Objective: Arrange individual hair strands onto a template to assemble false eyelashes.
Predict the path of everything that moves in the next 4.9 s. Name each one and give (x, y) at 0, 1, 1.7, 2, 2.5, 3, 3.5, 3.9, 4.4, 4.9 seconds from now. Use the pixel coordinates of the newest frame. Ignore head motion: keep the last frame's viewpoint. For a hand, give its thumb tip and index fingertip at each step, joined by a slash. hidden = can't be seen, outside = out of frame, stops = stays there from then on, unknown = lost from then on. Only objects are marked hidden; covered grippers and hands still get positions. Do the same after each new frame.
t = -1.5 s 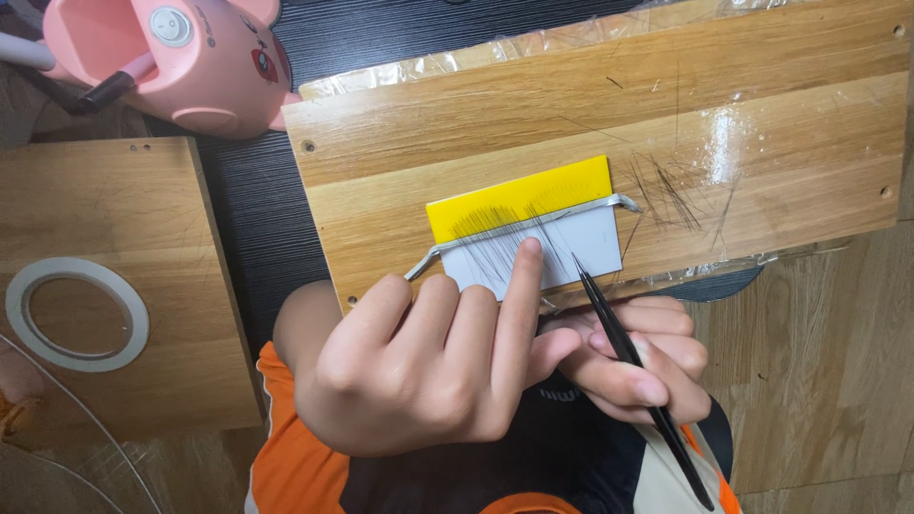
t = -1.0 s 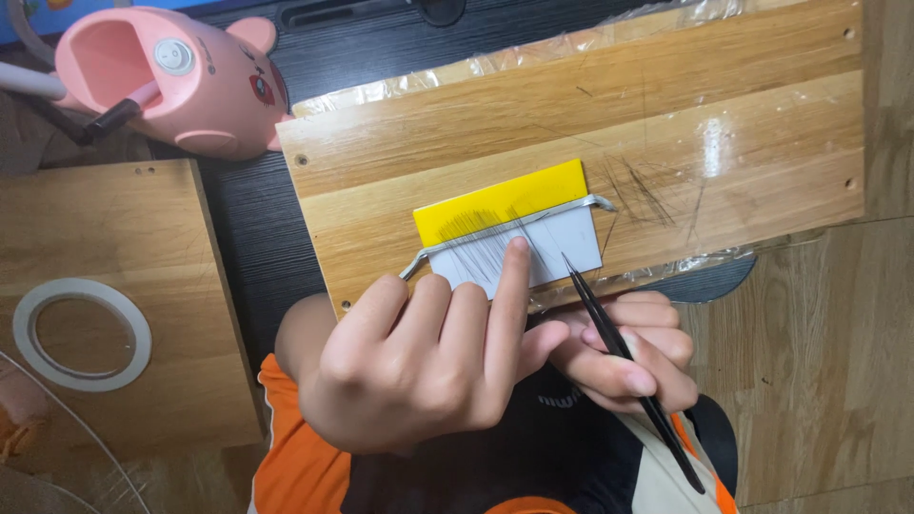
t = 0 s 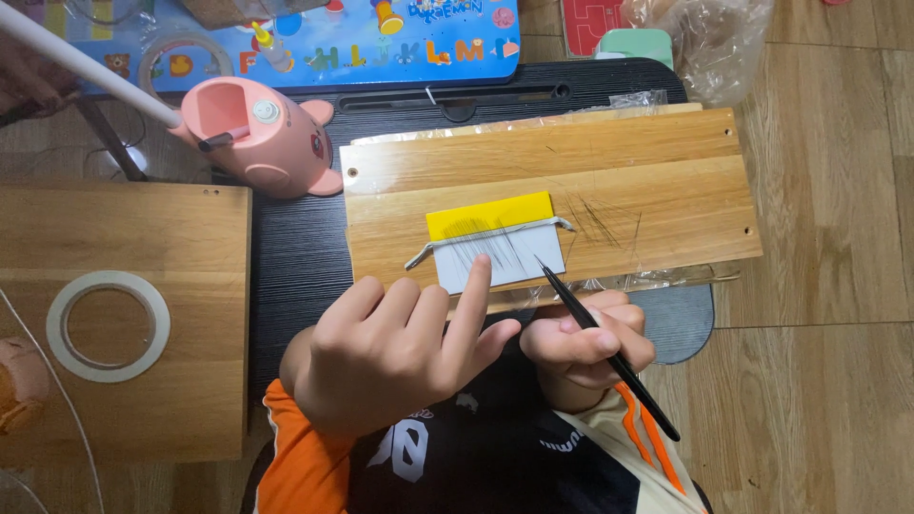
black tweezers: (607, 348) (609, 340) (602, 325) (595, 309) (593, 311) (607, 345) (620, 360) (716, 339) (730, 394) (731, 346)
left hand: (518, 327)/(484, 263) (532, 319)/(500, 258) (535, 288)/(503, 226) (544, 290)/(514, 230) (540, 295)/(514, 234) (550, 298)/(524, 231) (544, 291)/(519, 235) (546, 302)/(523, 239) (546, 318)/(529, 255) (540, 324)/(524, 261)
right hand: (620, 342)/(596, 327) (600, 300)/(571, 298) (603, 282)/(580, 284) (584, 281)/(563, 286) (590, 266)/(573, 274) (602, 319)/(586, 321) (619, 308)/(601, 309) (721, 327)/(696, 327) (741, 388)/(724, 372) (726, 338)/(718, 329)

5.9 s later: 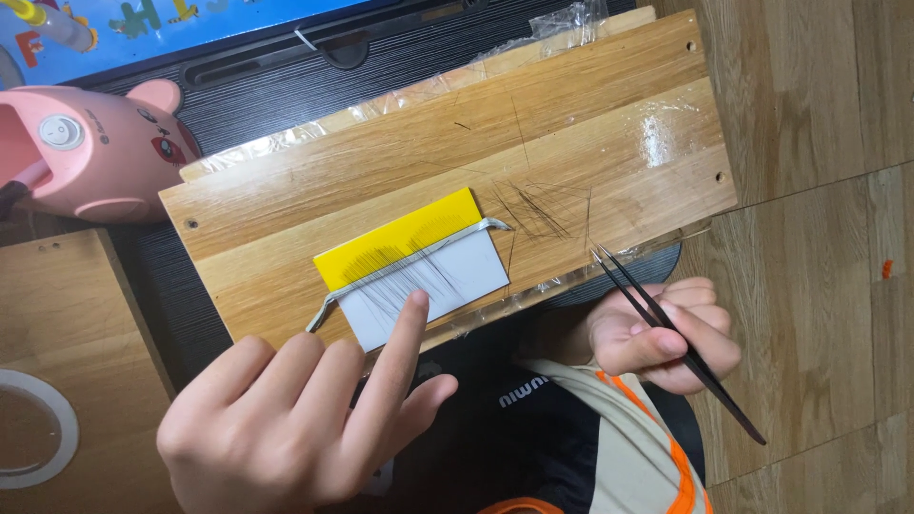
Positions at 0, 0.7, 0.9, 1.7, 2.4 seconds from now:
black tweezers: (680, 346) (694, 341) (698, 335) (666, 320) (661, 327)
left hand: (449, 377)/(415, 292) (451, 377)/(417, 292) (449, 378)/(415, 292) (448, 385)/(413, 298) (462, 421)/(425, 330)
right hand: (684, 335)/(671, 316) (702, 339)/(692, 314) (708, 342)/(697, 313) (656, 326)/(654, 300) (665, 346)/(647, 310)

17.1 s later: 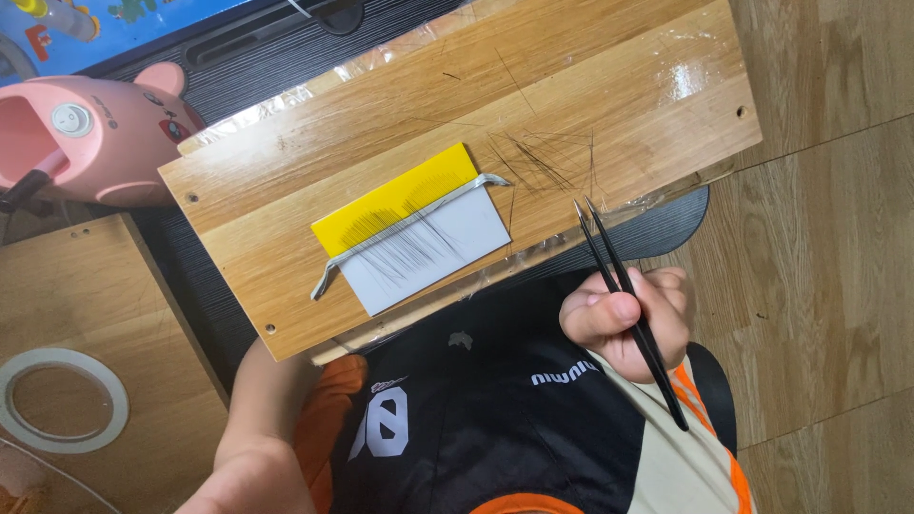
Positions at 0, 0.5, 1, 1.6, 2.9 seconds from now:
black tweezers: (634, 314) (635, 316) (713, 299) (712, 310) (715, 318)
right hand: (632, 311)/(638, 283) (636, 314)/(630, 283) (722, 294)/(687, 289) (725, 325)/(661, 320) (714, 310)/(682, 287)

